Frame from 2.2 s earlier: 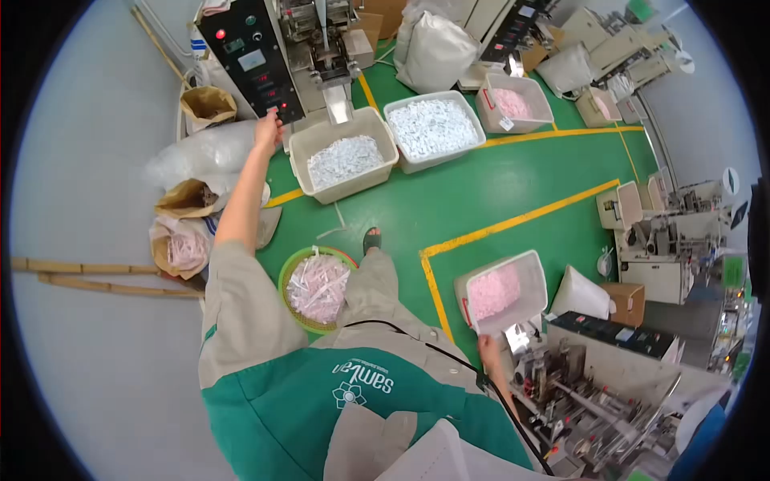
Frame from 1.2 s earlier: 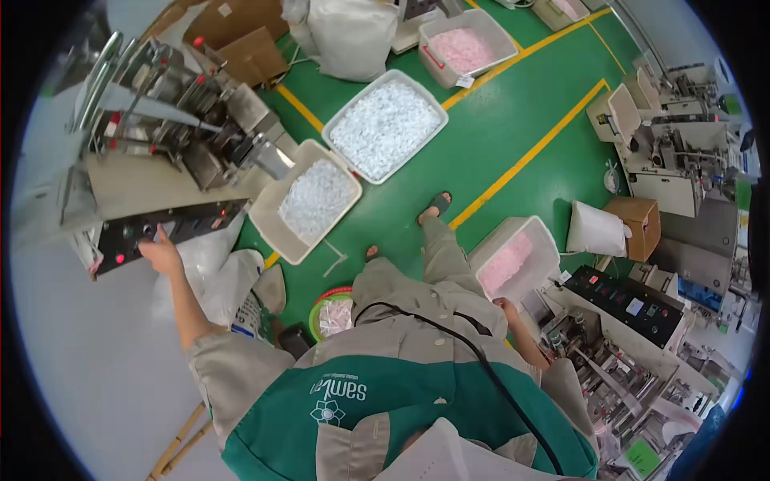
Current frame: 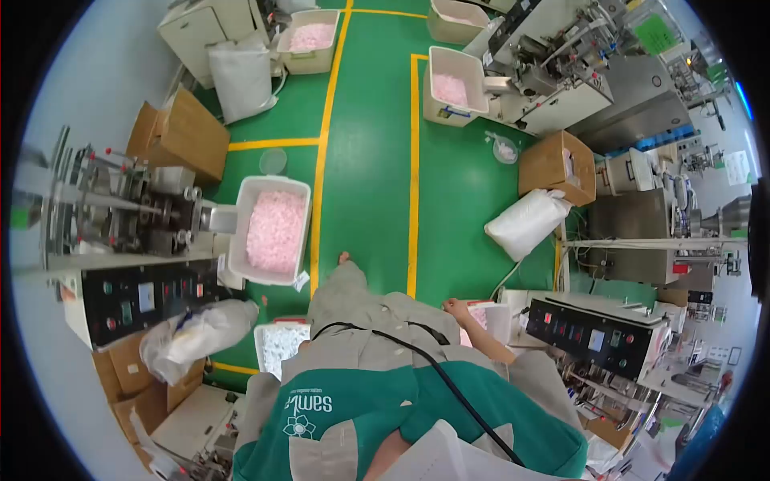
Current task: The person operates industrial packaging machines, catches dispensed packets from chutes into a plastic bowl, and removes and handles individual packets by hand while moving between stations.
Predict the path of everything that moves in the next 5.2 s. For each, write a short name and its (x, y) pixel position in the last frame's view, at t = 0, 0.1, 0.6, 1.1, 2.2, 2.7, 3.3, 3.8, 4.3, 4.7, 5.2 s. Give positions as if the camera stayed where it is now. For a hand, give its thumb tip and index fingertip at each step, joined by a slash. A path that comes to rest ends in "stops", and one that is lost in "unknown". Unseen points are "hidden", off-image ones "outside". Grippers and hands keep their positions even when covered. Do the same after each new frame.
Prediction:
translucent plastic bowl: (273, 161) (273, 161) (273, 161) (273, 161) (273, 161) (273, 161) (272, 160) (268, 118) (279, 147) (270, 181) (247, 223)
left hand: (315, 338)/(315, 344) (308, 312)/(306, 318) (325, 108)/(327, 113) (300, 111)/(305, 116) outside (284, 67)/(285, 71) (278, 159)/(280, 163) (277, 130)/(277, 130) (155, 233)/(159, 245) (127, 268)/(124, 285) (168, 276)/(162, 284)
right hand: (444, 299)/(445, 301) (447, 279)/(446, 283) (461, 200)/(462, 207) (420, 39)/(420, 44) (395, 12)/(398, 16) (368, 33)/(367, 34) (347, 77)/(343, 76) (275, 108)/(279, 106) (287, 136)/(288, 132) (275, 172)/(275, 166) (254, 217)/(258, 211)

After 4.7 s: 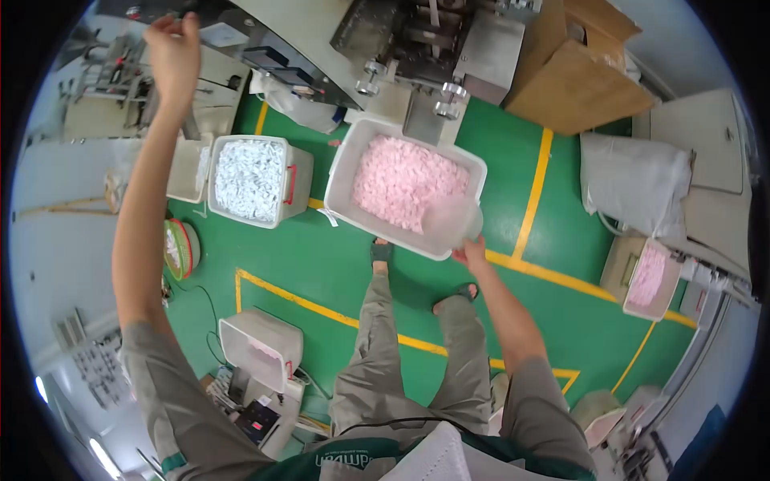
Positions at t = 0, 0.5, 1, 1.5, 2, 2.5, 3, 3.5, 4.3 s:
translucent plastic bowl: (454, 222) (404, 164) (407, 157) (404, 162) stops
left hand: (196, 13)/(171, 19) (235, 83)/(213, 81) (346, 302)/(345, 286) (350, 301)/(349, 289) stops
right hand: (462, 238)/(477, 232) (409, 181)/(422, 183) (408, 173)/(420, 175) (404, 180)/(420, 180) stops

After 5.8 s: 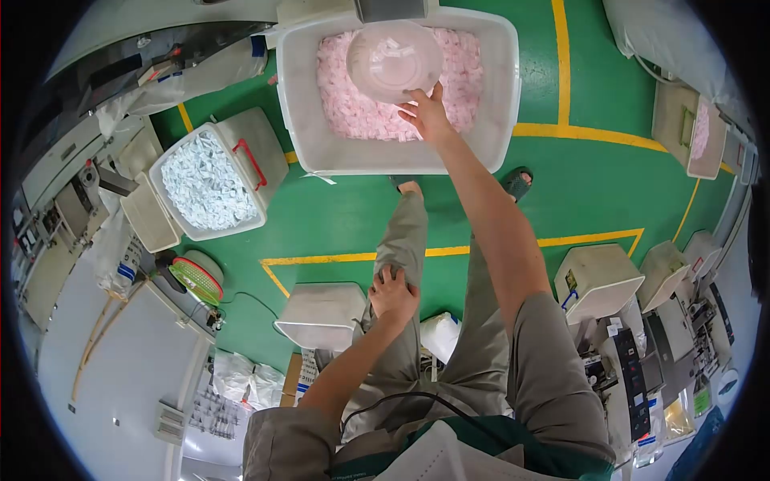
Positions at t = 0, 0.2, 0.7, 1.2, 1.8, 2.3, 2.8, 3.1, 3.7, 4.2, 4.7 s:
translucent plastic bowl: hidden (393, 61) (394, 62) (399, 64) (401, 66) (403, 66) (403, 64) (403, 62) (401, 66) (408, 68) (425, 131)
left hand: (409, 287)/(400, 272) (409, 288)/(400, 272) (410, 288)/(401, 272) (411, 289)/(402, 273) (411, 290)/(403, 274) (410, 289)/(401, 273) (404, 287)/(396, 269) (402, 285)/(394, 268) (401, 286)/(393, 269) (408, 286)/(399, 271) (435, 289)/(426, 275)

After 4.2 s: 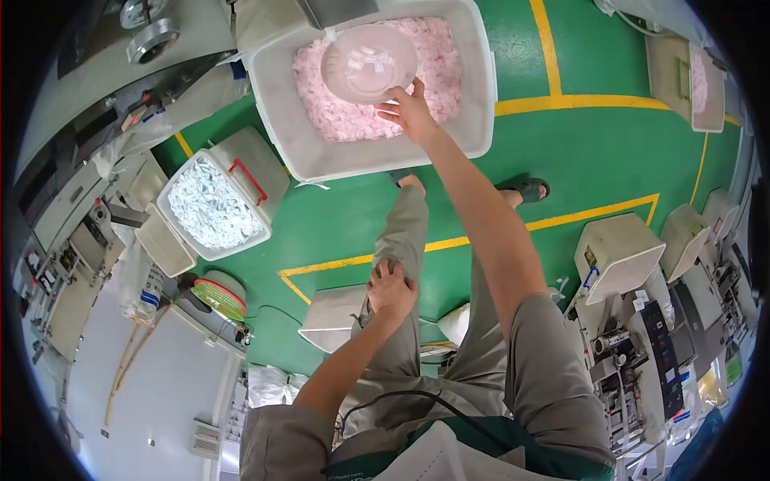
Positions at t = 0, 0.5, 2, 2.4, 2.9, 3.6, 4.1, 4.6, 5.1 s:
translucent plastic bowl: (369, 64) (399, 123) (736, 157) hidden hidden hidden hidden hidden hidden
left hand: (407, 282)/(397, 267) (435, 282)/(426, 268) unknown
right hand: (387, 90)/(409, 78) (432, 125)/(420, 139) (740, 170)/(732, 171) unknown

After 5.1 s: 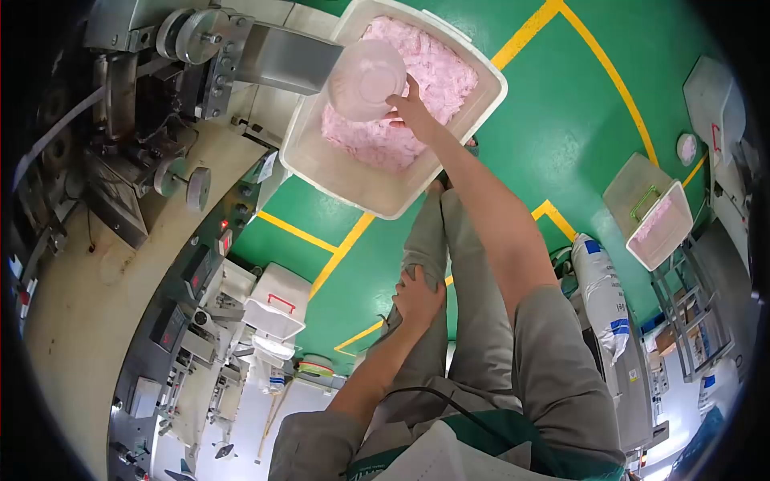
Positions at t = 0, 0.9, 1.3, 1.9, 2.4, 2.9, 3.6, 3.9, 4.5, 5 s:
translucent plastic bowl: (367, 81) (371, 78) (367, 77) (369, 87) (379, 83) (402, 115) (432, 141) (442, 145) (466, 135) (519, 179)
small pale pink packet: hidden hidden hidden hidden hidden hidden hidden (400, 119) (398, 98) outside
left hand: (439, 286)/(416, 268) (436, 285)/(414, 266) (431, 277)/(409, 256) (436, 259)/(412, 239) (466, 257)/(441, 243) (384, 122)/(369, 117) (415, 136)/(408, 125) (406, 128)/(394, 109) (406, 97)/(397, 94) outside
right hand: (386, 99)/(409, 79) (391, 98)/(414, 77) (387, 95)/(411, 75) (388, 104)/(413, 84) (403, 97)/(419, 73) (443, 136)/(448, 97) (470, 167)/(477, 121) (481, 172)/(483, 123) (505, 151)/(506, 120) (557, 144)/(531, 175)

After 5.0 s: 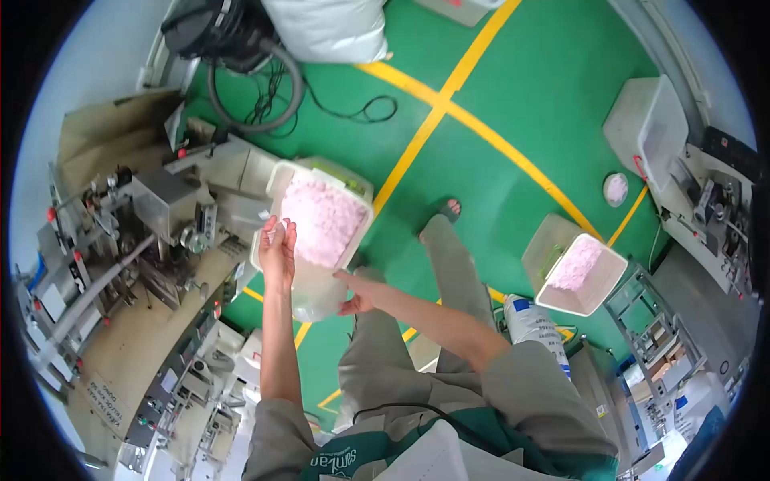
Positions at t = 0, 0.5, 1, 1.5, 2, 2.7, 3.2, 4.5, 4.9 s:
translucent plastic bowl: (318, 292) (491, 89) outside outside outside outside outside outside outside
small pale pink packet: (278, 232) outside hidden hidden hidden hidden hidden hidden hidden
right hand: (333, 275)/(337, 286) (520, 96)/(522, 103) outside outside outside outside outside outside outside

